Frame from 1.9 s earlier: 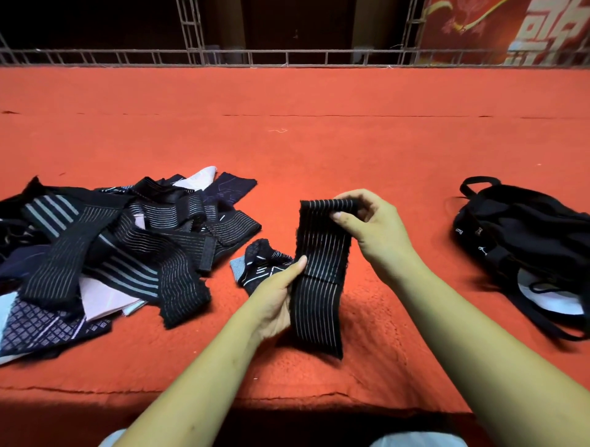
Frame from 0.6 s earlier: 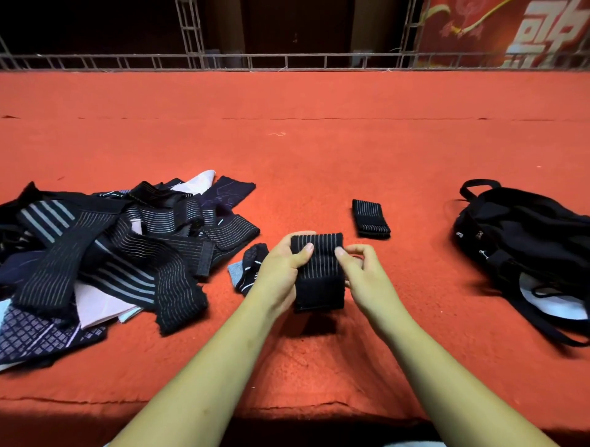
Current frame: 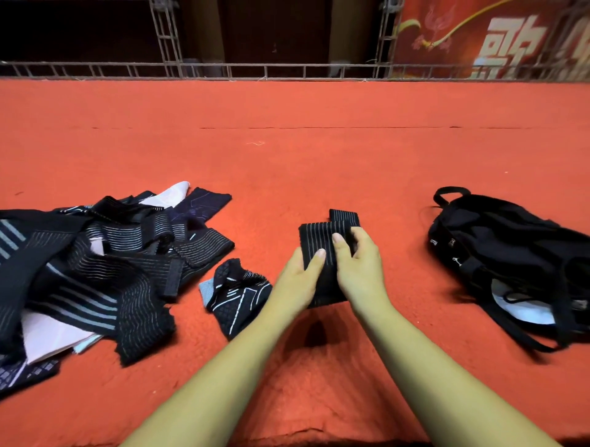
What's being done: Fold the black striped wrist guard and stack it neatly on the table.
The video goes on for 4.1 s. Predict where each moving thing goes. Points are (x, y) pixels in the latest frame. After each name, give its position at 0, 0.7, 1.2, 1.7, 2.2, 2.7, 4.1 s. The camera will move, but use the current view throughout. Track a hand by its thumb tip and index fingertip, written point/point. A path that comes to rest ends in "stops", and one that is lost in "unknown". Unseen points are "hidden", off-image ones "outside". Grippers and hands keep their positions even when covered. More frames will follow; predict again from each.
black striped wrist guard: (325, 261) (352, 216) (345, 224) stops
black striped wrist guard: (152, 272) (152, 272) (152, 272) (152, 272) (152, 272) (161, 276) (276, 217)
left hand: (327, 246)/(326, 244) (341, 218)/(336, 212) (332, 225)/(329, 221) (279, 211)/(286, 208) (216, 287)/(219, 279) (153, 267)/(153, 260) (270, 228)/(277, 221)
right hand: (336, 232)/(336, 237) (361, 212)/(366, 211) (355, 222)/(358, 222) (343, 213)/(342, 218) (241, 278)/(249, 271) (170, 268)/(192, 265) (332, 152)/(332, 150)

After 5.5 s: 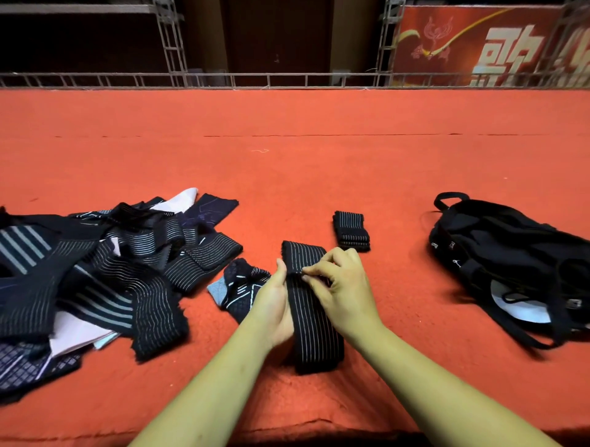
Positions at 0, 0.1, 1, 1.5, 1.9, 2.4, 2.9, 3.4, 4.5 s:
black striped wrist guard: (312, 304) (312, 306) (322, 295) (310, 292) (302, 290) (308, 291) (340, 252) (350, 218) (345, 224)
left hand: (282, 259)/(324, 270) (285, 260)/(324, 272) (323, 292)/(333, 305) (275, 264)/(313, 275) (291, 274)/(295, 270) (297, 260)/(302, 260) (330, 244)/(332, 246) (343, 222)/(339, 220) (215, 230)/(215, 231)
right hand: (306, 275)/(306, 271) (305, 276)/(306, 271) (322, 227)/(321, 232) (323, 289)/(319, 282) (319, 323)/(315, 314) (317, 317)/(312, 303) (351, 236)/(346, 244) (362, 217)/(365, 208) (256, 244)/(262, 228)

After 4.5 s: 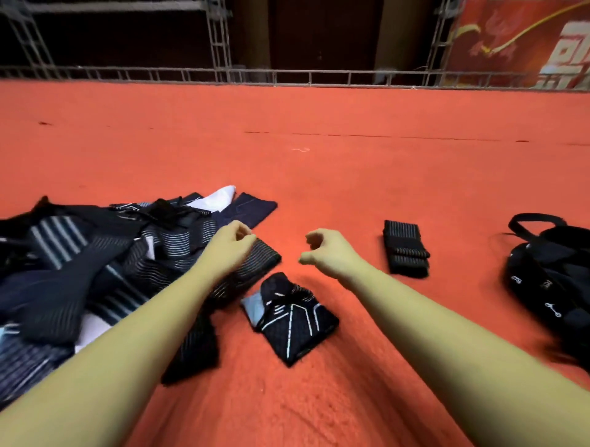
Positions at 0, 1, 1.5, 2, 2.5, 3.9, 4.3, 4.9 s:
black striped wrist guard: (251, 263) (260, 216) (294, 282) (319, 305) (348, 304) (371, 357) (363, 384) (355, 383)
left hand: (253, 239)/(254, 240) (240, 217)/(235, 218) (297, 231)/(292, 236) (315, 286)/(329, 263) (300, 301)/(302, 281) (357, 315)/(398, 336) unknown
right hand: (299, 260)/(306, 241) (279, 226)/(281, 223) (303, 262)/(304, 253) (330, 283)/(337, 286) (412, 254)/(417, 260) (407, 235)/(410, 235) (366, 350)/(363, 342) (364, 367)/(363, 357)

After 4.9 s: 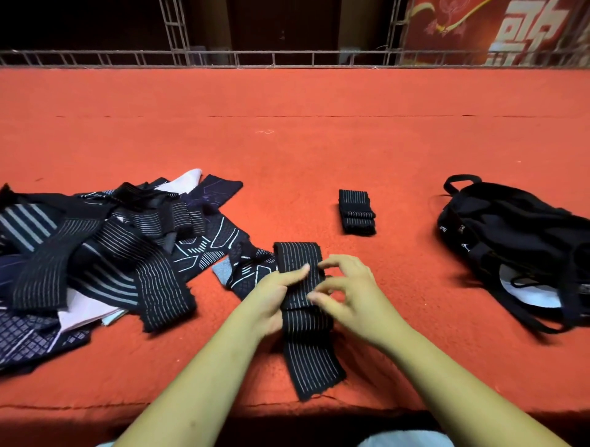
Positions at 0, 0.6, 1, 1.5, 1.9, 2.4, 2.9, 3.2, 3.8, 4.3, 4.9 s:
black striped wrist guard: (305, 309) (317, 295) (304, 284) (308, 288) (323, 278) (352, 214) (355, 203) stops
left hand: (312, 273)/(318, 275) (318, 286)/(333, 302) (279, 263)/(304, 263) (299, 263)/(313, 269) (322, 269)/(330, 263) (345, 212)/(343, 205) (343, 204)/(343, 198) (338, 205)/(338, 200) (205, 220)/(211, 218) (171, 244)/(164, 237) (175, 245)/(171, 242)
right hand: (311, 294)/(313, 291) (329, 233)/(332, 232) (336, 278)/(323, 265) (318, 320)/(315, 297) (345, 268)/(343, 268) (366, 213)/(365, 207) (367, 198)/(370, 196) (370, 203)/(369, 202) (250, 220)/(250, 219) (191, 224)/(202, 227) (203, 215)/(207, 218)

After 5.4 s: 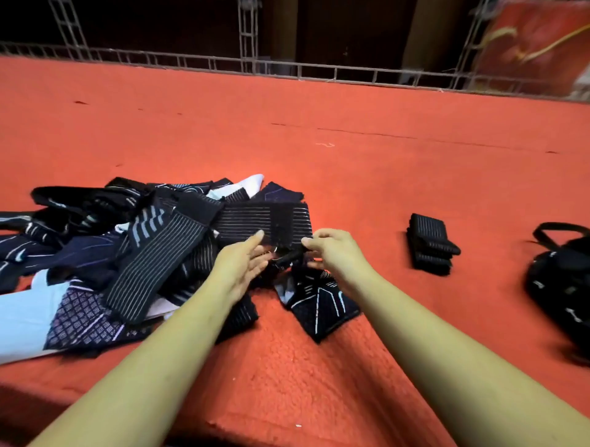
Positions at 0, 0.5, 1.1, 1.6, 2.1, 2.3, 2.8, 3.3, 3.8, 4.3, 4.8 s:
black striped wrist guard: (272, 226) (291, 260) (311, 265) (369, 270) (361, 316) (350, 327) (351, 308) (352, 345) (360, 325) (375, 308) (398, 309)
long black pinstriped wrap: (159, 260) (170, 274) (169, 276) (194, 278) (197, 283) stops
left hand: (262, 232)/(267, 238) (304, 285)/(306, 293) (278, 268)/(278, 261) (275, 269)/(270, 246) (359, 289)/(338, 306) (350, 281)/(335, 299) (334, 292)/(325, 305) (348, 307)/(350, 309) (329, 293)/(328, 297) (363, 318)/(350, 322) (394, 350)/(404, 334)
right hand: (304, 244)/(309, 246) (319, 286)/(312, 291) (347, 286)/(349, 290) (408, 268)/(406, 263) (389, 271)/(377, 274) (376, 304)/(382, 311) (400, 310)/(408, 312) (370, 323)/(380, 344) (389, 331)/(394, 336) (409, 285)/(407, 267) (446, 225)/(458, 227)

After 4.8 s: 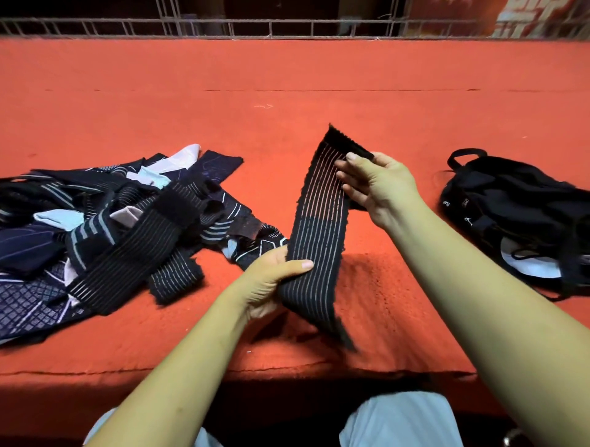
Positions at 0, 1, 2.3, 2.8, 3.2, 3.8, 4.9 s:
black striped wrist guard: (319, 238) (313, 305) (315, 297) (317, 276) (310, 273) (313, 276) (363, 170)
left hand: (312, 269)/(322, 256) (294, 281)/(305, 270) (307, 288)/(312, 276) (302, 266)/(314, 268) (284, 255)/(303, 254) (305, 254)/(306, 253) (359, 171)/(351, 159)
right hand: (347, 156)/(355, 156) (322, 274)/(337, 262) (324, 236)/(324, 231) (334, 226)/(333, 218) (338, 297)/(330, 282) (323, 282)/(325, 278) (377, 160)/(373, 160)

